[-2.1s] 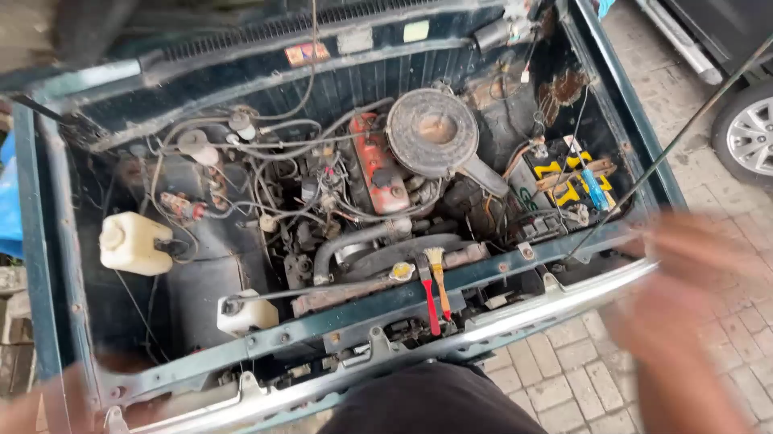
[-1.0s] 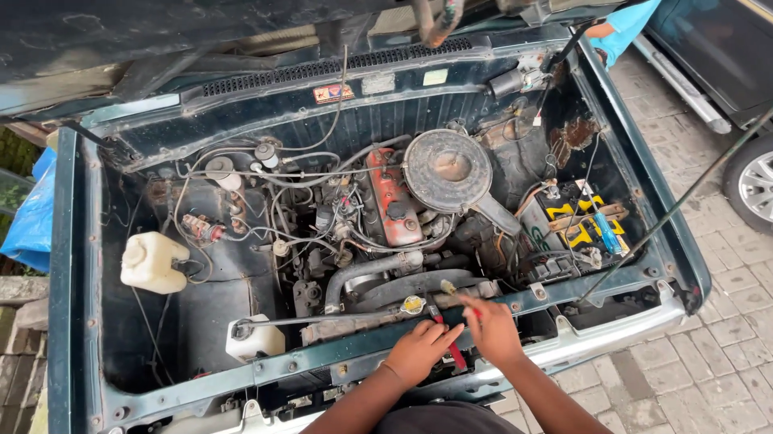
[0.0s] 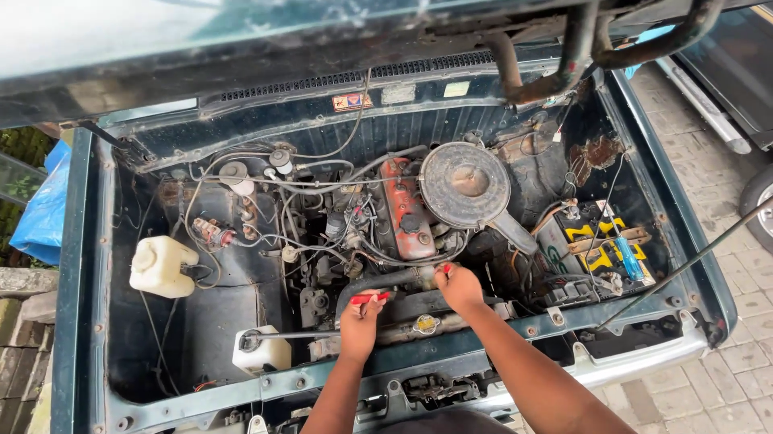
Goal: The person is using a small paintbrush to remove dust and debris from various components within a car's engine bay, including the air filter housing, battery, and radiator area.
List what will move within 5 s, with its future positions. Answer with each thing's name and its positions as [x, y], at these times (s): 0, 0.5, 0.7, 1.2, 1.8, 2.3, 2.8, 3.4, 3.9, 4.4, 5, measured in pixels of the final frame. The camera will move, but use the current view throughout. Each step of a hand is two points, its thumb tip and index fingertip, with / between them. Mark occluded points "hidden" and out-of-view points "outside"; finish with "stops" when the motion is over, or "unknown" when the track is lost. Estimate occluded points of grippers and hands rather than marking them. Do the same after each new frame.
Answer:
red-handled paintbrush with dark bristles: [378, 297] [375, 295] [366, 275] [336, 281] [312, 315] [325, 305] [327, 306] [342, 310] [352, 297] [354, 313] [330, 324]
wooden paintbrush with red tip and pale bristles: [434, 272] [433, 270] [425, 269] [413, 272] [378, 279] [388, 268] [386, 278] [401, 281] [396, 283] [397, 298] [397, 271]
left hand: [375, 297]/[380, 295] [370, 293]/[377, 288] [357, 278]/[362, 270] [334, 281]/[339, 275] [310, 311]/[314, 309] [329, 304]/[335, 291] [333, 308]/[339, 292] [344, 320]/[349, 297] [351, 313]/[353, 295] [351, 313]/[350, 298] [346, 318]/[345, 301]
right hand: [441, 272]/[447, 275] [439, 270]/[436, 279] [434, 267]/[431, 271] [413, 271]/[417, 281] [386, 279]/[380, 276] [391, 265]/[388, 262] [394, 271]/[389, 273] [410, 280]/[406, 276] [413, 284]/[400, 282] [413, 290]/[407, 292] [400, 270]/[395, 267]

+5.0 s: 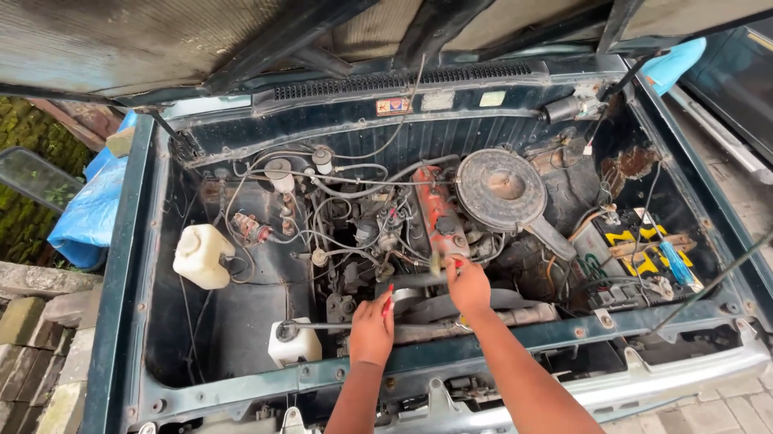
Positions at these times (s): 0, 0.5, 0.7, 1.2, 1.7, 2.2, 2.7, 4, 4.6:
red-handled paintbrush with dark bristles: [389, 300] [379, 287] [386, 275] [375, 280] [377, 290] [345, 334] [311, 355] [356, 356] [435, 334]
wooden paintbrush with red tip and pale bristles: [446, 262] [424, 268] [451, 244] [420, 237] [420, 277] [405, 330] [397, 343] [470, 326] [524, 322]
left hand: [393, 308]/[391, 292] [375, 293]/[380, 283] [376, 279]/[384, 273] [370, 290]/[376, 278] [364, 292]/[376, 287] [335, 331]/[350, 339] [298, 355]/[308, 354] [351, 354]/[358, 357] [425, 329]/[427, 331]
right hand: [447, 264]/[439, 262] [431, 263]/[434, 281] [450, 253]/[447, 253] [421, 244]/[430, 260] [432, 270]/[438, 286] [421, 320]/[409, 336] [411, 339]/[404, 350] [490, 320]/[472, 332] [545, 316]/[529, 332]

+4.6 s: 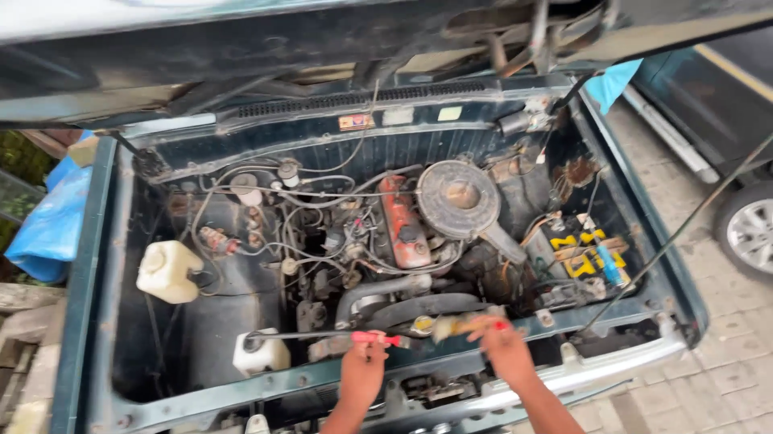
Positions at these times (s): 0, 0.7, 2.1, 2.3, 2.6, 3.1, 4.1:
red-handled paintbrush with dark bristles: [386, 340] [381, 321] [391, 319] [403, 329] [422, 324] [443, 312] [413, 312]
wooden paintbrush with red tip and pale bristles: [466, 327] [417, 219] [471, 312] [483, 328] [489, 322] [505, 303] hidden
left hand: [376, 336]/[380, 338] [381, 323]/[381, 307] [373, 319]/[389, 319] [390, 323]/[405, 328] [410, 317]/[425, 325] [433, 308]/[440, 310] [413, 314]/[417, 309]
right hand: [483, 322]/[471, 336] [421, 223]/[419, 215] [486, 300]/[483, 323] [496, 315]/[504, 348] [510, 319]/[496, 331] [517, 291]/[510, 302] [487, 196]/[488, 211]

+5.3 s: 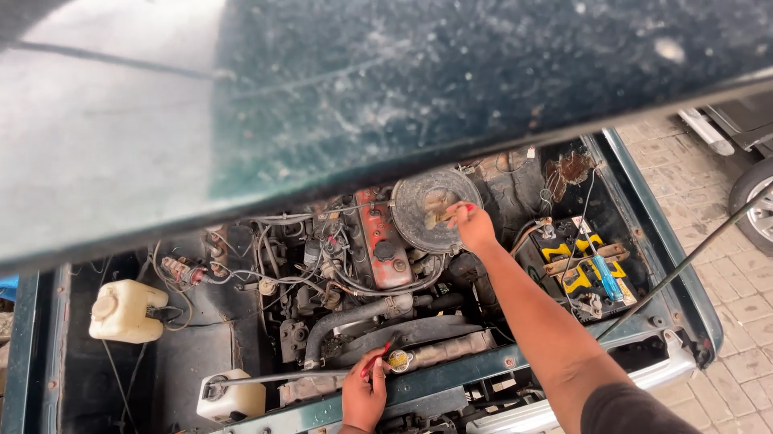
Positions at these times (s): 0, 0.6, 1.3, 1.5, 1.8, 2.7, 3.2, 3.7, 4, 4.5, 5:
wooden paintbrush with red tip and pale bristles: [449, 213] [448, 210] [442, 207] [414, 211] [420, 221] [445, 245] [458, 263] [479, 259] [453, 279] [448, 279] [435, 303]
right hand: [463, 204]/[451, 227] [452, 210]/[450, 211] [449, 201]/[437, 224] [422, 205]/[413, 220] [415, 225]/[418, 223] [441, 247]/[447, 252] [470, 266]/[460, 269] [486, 265]/[471, 272] [454, 285]/[448, 281] [450, 285]/[443, 282] [444, 295]/[437, 307]

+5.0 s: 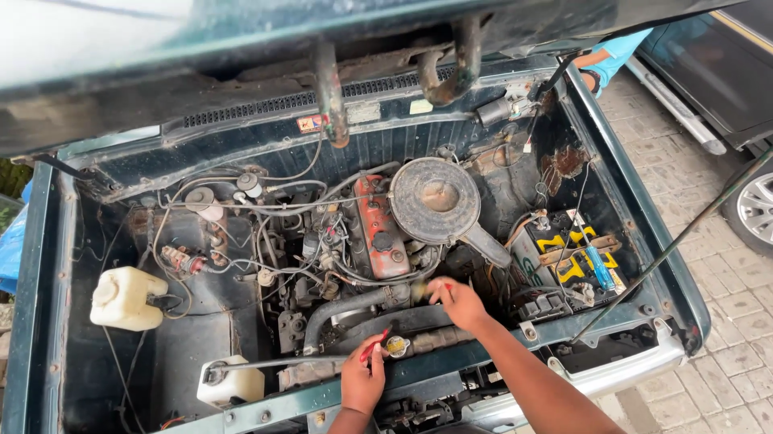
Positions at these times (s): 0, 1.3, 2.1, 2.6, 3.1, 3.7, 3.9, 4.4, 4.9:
red-handled paintbrush with dark bristles: [378, 341] [376, 297] [361, 340] [371, 349] [365, 361] [322, 386] [295, 403] [287, 396] [353, 385]
wooden paintbrush with red tip and pale bristles: [431, 289] [457, 298] [444, 320] [459, 325] [432, 357] [385, 377] [384, 368] [404, 378] [462, 361]
left hand: [376, 347]/[383, 338] [364, 305]/[374, 302] [351, 337]/[364, 336] [359, 346]/[376, 352] [348, 360]/[362, 359] [305, 381]/[327, 386] [286, 401]/[300, 406] [272, 401]/[293, 396] [340, 382]/[357, 379]
right hand: [440, 281]/[433, 293] [458, 297]/[458, 307] [455, 314]/[443, 322] [465, 314]/[458, 324] [446, 336]/[443, 358] [392, 371]/[389, 366] [381, 369]/[382, 359] [419, 370]/[413, 370] [473, 366]/[462, 363]

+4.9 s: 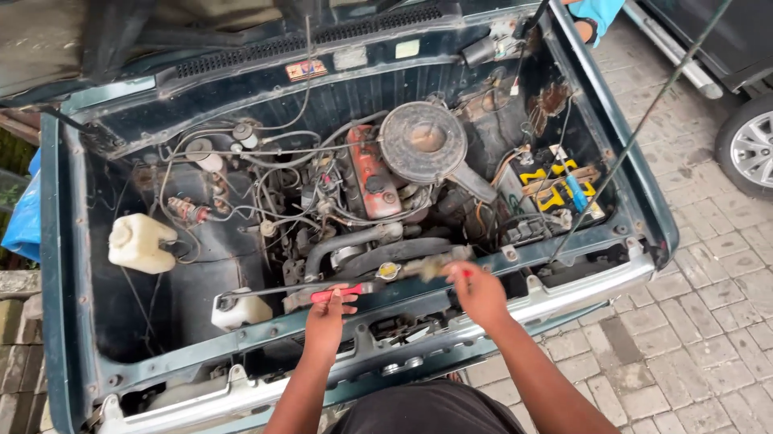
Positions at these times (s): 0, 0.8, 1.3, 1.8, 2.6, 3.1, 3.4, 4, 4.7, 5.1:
red-handled paintbrush with dark bristles: [348, 292] [386, 269] [350, 263] [358, 268] [420, 251] [457, 257] [459, 254] stops
wooden paintbrush with red tip and pale bristles: [444, 270] [468, 238] [446, 252] [457, 250] [488, 259] [602, 214] [576, 187] [579, 190] [571, 183] [574, 180]
left hand: [336, 289]/[351, 289] [376, 271]/[388, 265] [337, 262]/[351, 262] [355, 271]/[364, 263] [419, 252]/[428, 251] [457, 256]/[466, 256] [458, 252]/[469, 252] stops
right hand: [453, 272]/[445, 274] [474, 235]/[467, 237] [460, 240]/[457, 243] [466, 247]/[458, 257] [515, 253]/[493, 261] [626, 216]/[610, 213] [580, 177]/[565, 181] [588, 184]/[570, 192] [584, 179]/[568, 184] [587, 177]/[567, 184]

